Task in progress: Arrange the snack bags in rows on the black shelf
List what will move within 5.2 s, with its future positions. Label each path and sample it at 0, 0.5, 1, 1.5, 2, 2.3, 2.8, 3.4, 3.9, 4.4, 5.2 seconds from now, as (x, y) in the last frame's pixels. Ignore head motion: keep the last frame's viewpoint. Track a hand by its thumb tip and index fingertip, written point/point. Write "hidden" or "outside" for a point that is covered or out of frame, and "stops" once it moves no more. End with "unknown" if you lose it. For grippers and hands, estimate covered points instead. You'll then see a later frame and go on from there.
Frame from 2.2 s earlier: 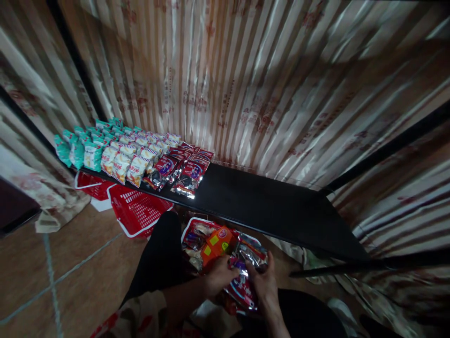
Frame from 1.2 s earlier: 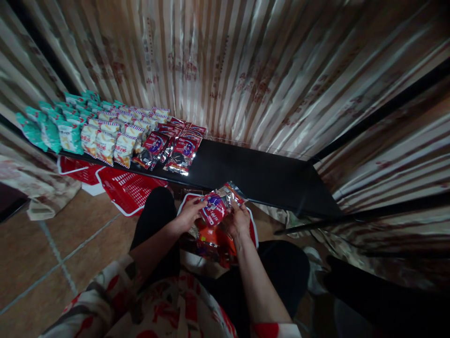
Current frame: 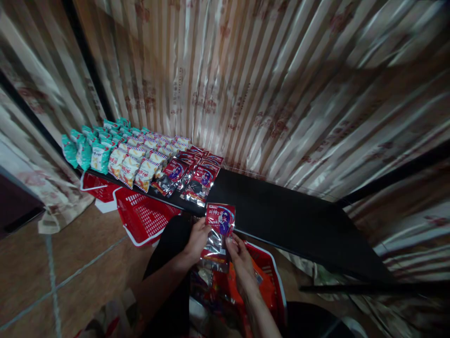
red and silver snack bag: (218, 230) (208, 203) (201, 184) (201, 185) (203, 184) (204, 183) (202, 183) (198, 187) (200, 186) (199, 181) (197, 184)
left hand: (214, 227)/(215, 224) (201, 206)/(197, 191) (195, 194)/(197, 183) (196, 200)/(200, 188) (196, 197)/(201, 187) (197, 196)/(201, 186) (198, 196)/(201, 185) (174, 193)/(175, 183) (179, 195)/(173, 182) (181, 192)/(177, 180) unknown
right hand: (229, 240)/(229, 235) (211, 204)/(212, 207) (203, 186)/(205, 186) (203, 188)/(214, 181) (205, 186)/(215, 181) (205, 185)/(214, 181) (204, 183)/(215, 181) (193, 194)/(200, 183) (197, 191)/(195, 184) (189, 193)/(190, 184) (188, 197)/(193, 183)

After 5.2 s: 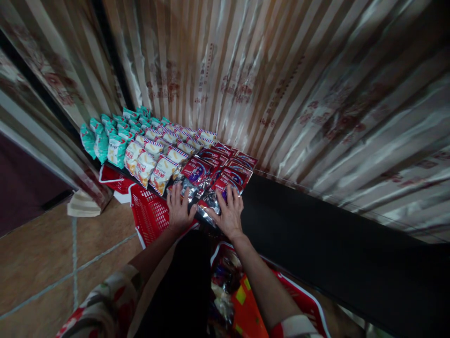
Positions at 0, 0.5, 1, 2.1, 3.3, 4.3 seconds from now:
large orange snack bag: (247, 308) (247, 308) hidden outside outside outside
right hand: (210, 208)/(216, 191) (223, 211)/(229, 197) (289, 261)/(286, 248) outside (227, 334)/(220, 331) (272, 324)/(283, 292)

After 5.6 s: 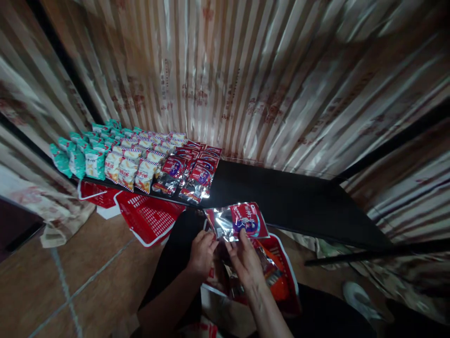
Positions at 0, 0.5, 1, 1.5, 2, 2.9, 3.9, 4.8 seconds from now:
red and silver snack bag: (237, 223) (226, 207) (200, 187) (198, 181) (201, 180) (203, 180) stops
left hand: (216, 231)/(212, 237) (196, 227)/(193, 217) (199, 207)/(196, 191) (198, 199)/(198, 185) (200, 198)/(201, 184) (200, 195)/(202, 181) (201, 181)/(198, 174) (201, 176)/(198, 168)
right hand: (238, 228)/(238, 230) (231, 201)/(231, 206) (206, 183)/(204, 187) (203, 178)/(205, 180) (209, 178)/(214, 177) (210, 176)/(217, 173) (212, 175)/(221, 173) (210, 174)/(221, 172)

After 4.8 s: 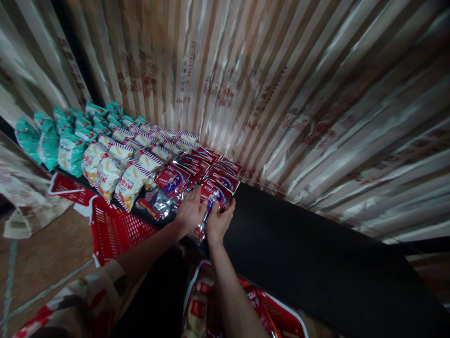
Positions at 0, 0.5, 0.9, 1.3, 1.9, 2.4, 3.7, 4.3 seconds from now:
red and silver snack bag: (210, 204) (208, 203) (207, 202) (206, 205) (199, 217) (202, 213) (202, 198) (199, 200)
left hand: (205, 202)/(203, 187) (201, 218)/(204, 200) (202, 218)/(204, 199) (201, 226)/(207, 210) (185, 238)/(189, 222) (194, 231)/(194, 216) (189, 230)/(193, 222) (191, 229)/(195, 221)
right hand: (218, 201)/(233, 199) (215, 198)/(230, 195) (215, 196)/(229, 194) (218, 200)/(233, 198) (207, 219)/(218, 216) (206, 226)/(217, 213) (203, 210)/(221, 200) (202, 214)/(219, 200)

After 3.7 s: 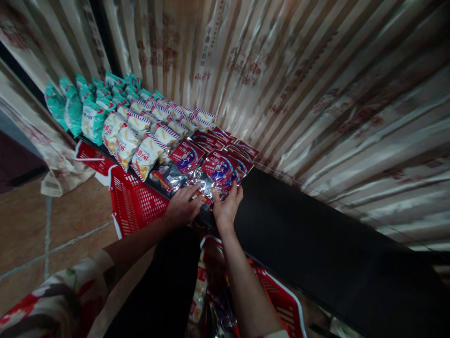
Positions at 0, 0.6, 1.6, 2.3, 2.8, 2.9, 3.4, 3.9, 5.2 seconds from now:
red and silver snack bag: (214, 177) (212, 179) (207, 182) stops
red and silver snack bag: hidden hidden hidden (255, 309) (262, 318) (258, 308) (291, 330) (250, 278) (212, 199)
left hand: (200, 204)/(204, 198) (202, 203)/(206, 197) (193, 212)/(202, 205) outside/(229, 329) outside outside outside/(276, 332) (241, 279)/(243, 279) (197, 201)/(198, 183)
right hand: (215, 188)/(234, 181) (214, 191)/(233, 180) (213, 200)/(219, 197) (270, 314)/(265, 300) (263, 321)/(273, 306) (266, 326)/(271, 316) outside unknown

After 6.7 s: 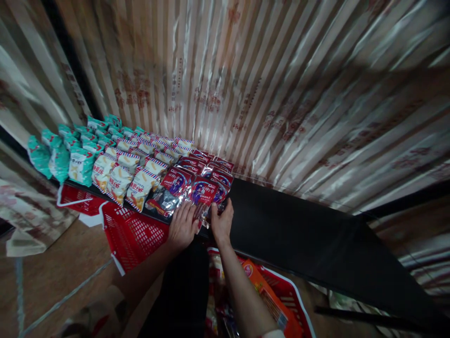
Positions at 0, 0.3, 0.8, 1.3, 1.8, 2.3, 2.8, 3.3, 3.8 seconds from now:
left hand: (196, 220)/(195, 207) (198, 219)/(198, 206) (201, 215)/(200, 202) (201, 218)/(201, 207) (191, 227)/(196, 220) (190, 224)/(194, 219) (188, 227)/(191, 219) (188, 232)/(194, 224) (236, 286)/(239, 275)
right hand: (215, 204)/(227, 199) (215, 198)/(228, 195) (217, 195)/(230, 191) (214, 198)/(228, 192) (209, 202)/(213, 206) (208, 201)/(208, 207) (202, 203)/(206, 205) (209, 208)/(213, 208) (241, 235)/(238, 233)

